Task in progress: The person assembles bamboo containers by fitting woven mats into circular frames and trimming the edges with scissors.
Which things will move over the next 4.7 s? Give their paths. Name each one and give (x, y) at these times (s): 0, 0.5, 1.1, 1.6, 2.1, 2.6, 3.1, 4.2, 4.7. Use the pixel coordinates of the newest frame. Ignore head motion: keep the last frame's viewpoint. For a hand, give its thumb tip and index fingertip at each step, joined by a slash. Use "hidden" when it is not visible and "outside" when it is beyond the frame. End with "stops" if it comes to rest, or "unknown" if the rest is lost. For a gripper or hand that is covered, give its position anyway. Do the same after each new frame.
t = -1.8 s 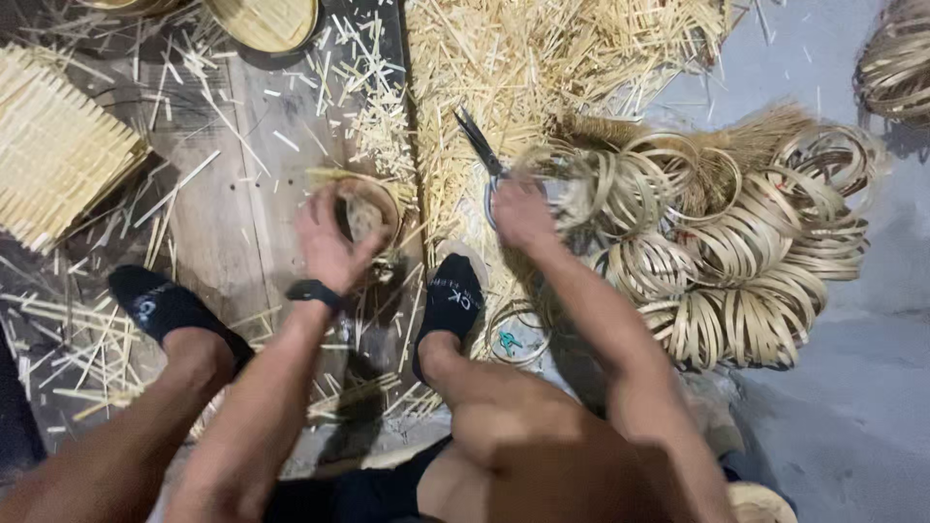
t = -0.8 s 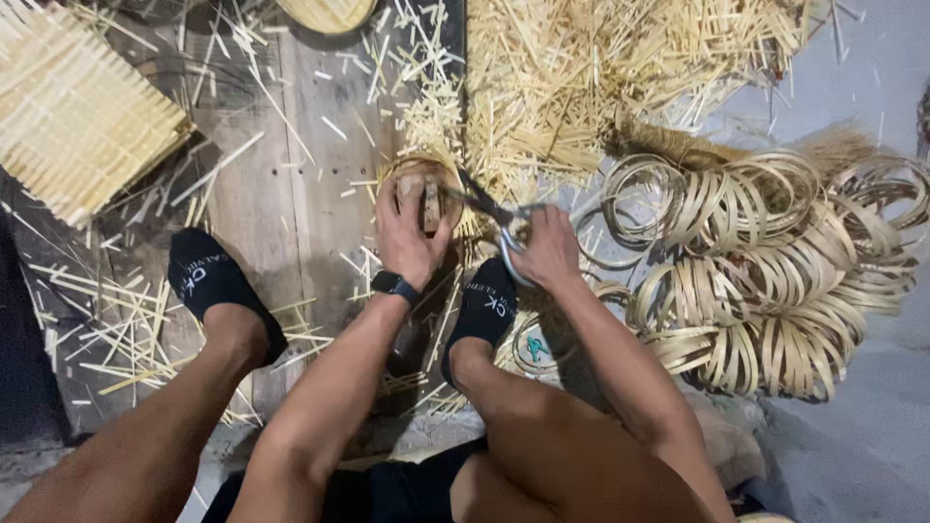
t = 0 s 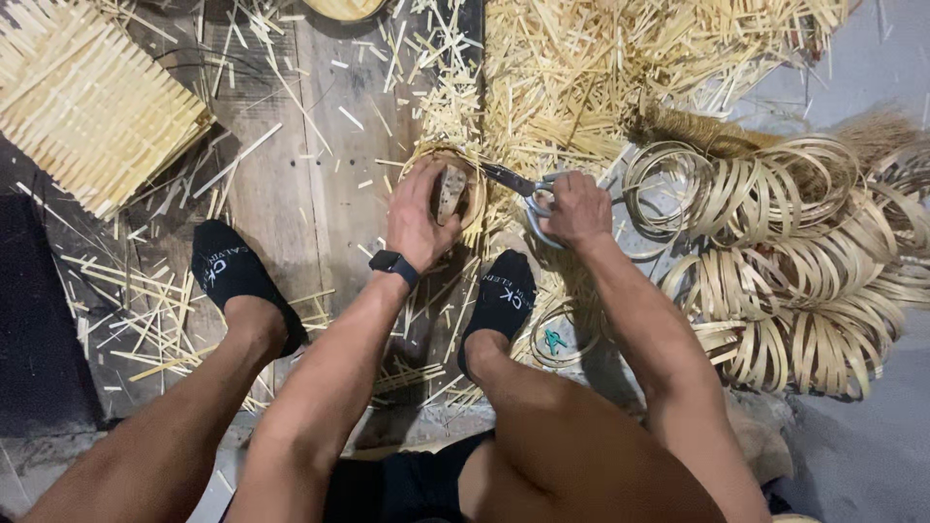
scissors: (529, 190) (530, 188) (508, 182) (520, 186) (515, 186) (500, 179) (513, 179) (576, 162) (576, 162)
round wooden mold with handle: (445, 190) (445, 189) (439, 190) (438, 196) (446, 196) (447, 208) (446, 203) (453, 208) (443, 199)
round woven bamboo tray: (443, 190) (446, 191) (439, 190) (437, 192) (445, 191) (446, 203) (448, 198) (458, 211) (448, 203)
left hand: (451, 217)/(441, 162) (438, 210)/(431, 162) (461, 209)/(418, 161) (452, 231)/(445, 167) (441, 224)/(441, 173) (433, 231)/(466, 194) (445, 233)/(459, 211) (423, 177)/(416, 180) (413, 218)/(420, 216)
right hand: (541, 199)/(556, 186) (526, 210)/(560, 189) (518, 200)/(540, 188) (540, 200)/(551, 184) (527, 209)/(542, 188) (513, 200)/(541, 178) (530, 202)/(548, 196) (489, 216)/(488, 223) (474, 230)/(474, 236)

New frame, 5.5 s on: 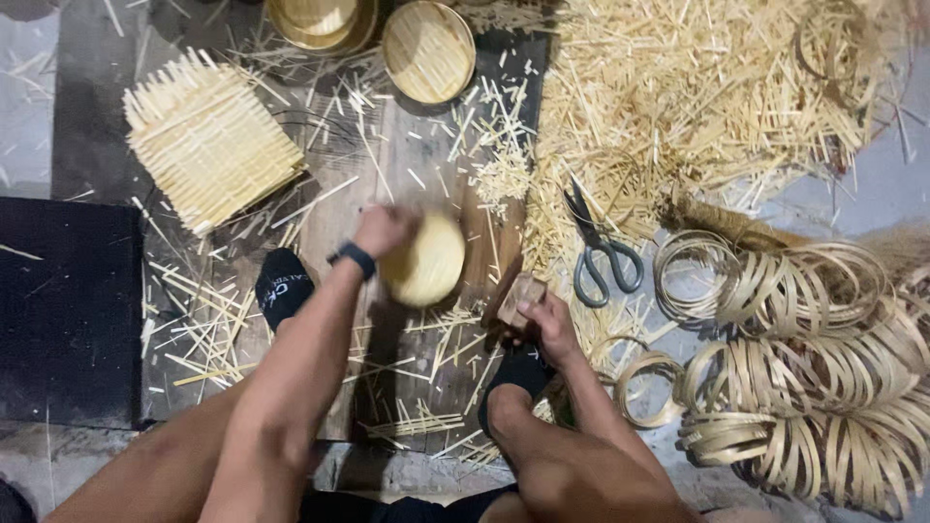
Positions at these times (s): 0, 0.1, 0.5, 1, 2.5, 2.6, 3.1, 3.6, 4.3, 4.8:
round wooden mold with handle: (516, 302) (516, 300) (485, 294) (468, 272) hidden hidden hidden hidden hidden hidden
round woven bamboo tray: (423, 259) (410, 154) (396, 10) (396, 10) hidden hidden hidden hidden hidden hidden
square woven bamboo mat: (212, 142) (212, 142) (212, 142) (212, 142) (465, 261) stops
thin bamboo ring: hidden hidden hidden hidden hidden hidden (615, 186) (538, 280) (510, 305) (471, 273)
left hand: (414, 211)/(405, 221) (360, 135)/(369, 138) (463, 269)/(450, 259) (303, 176)/(298, 152) (422, 269)/(412, 267) (422, 270)/(411, 264) (382, 237)/(362, 220) (508, 234)/(522, 225) (460, 210)/(472, 257) (437, 212)/(432, 228)
right hand: (524, 305)/(514, 298) (522, 302)/(512, 296) (513, 294)/(495, 275) (490, 275)/(488, 268) (501, 279)/(505, 275) (512, 275)/(515, 267) (597, 221)/(600, 219) (600, 277)/(619, 245) (486, 252)/(510, 249) (526, 220)/(536, 268)

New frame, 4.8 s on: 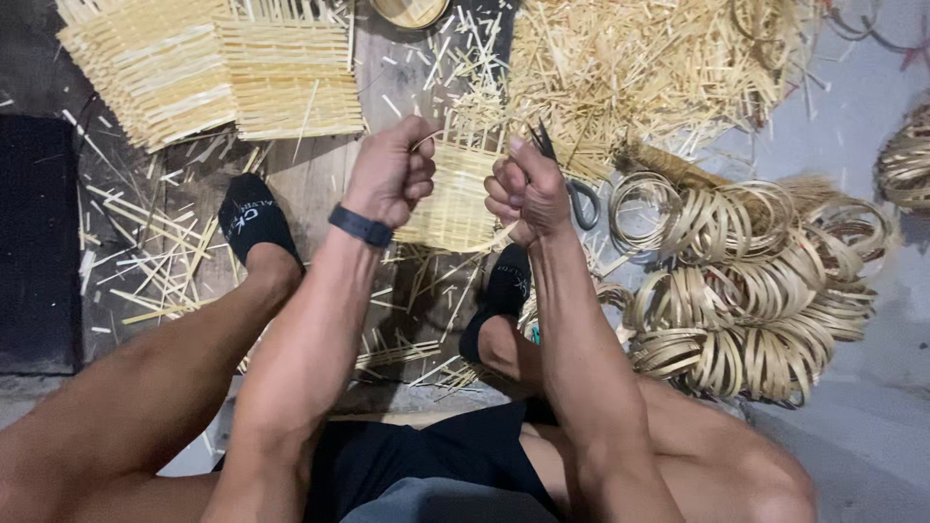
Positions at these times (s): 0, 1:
thin bamboo ring: (462, 189) (438, 200)
left hand: (429, 126)/(424, 141) (395, 185)/(394, 173)
right hand: (518, 134)/(527, 183) (478, 195)/(484, 188)

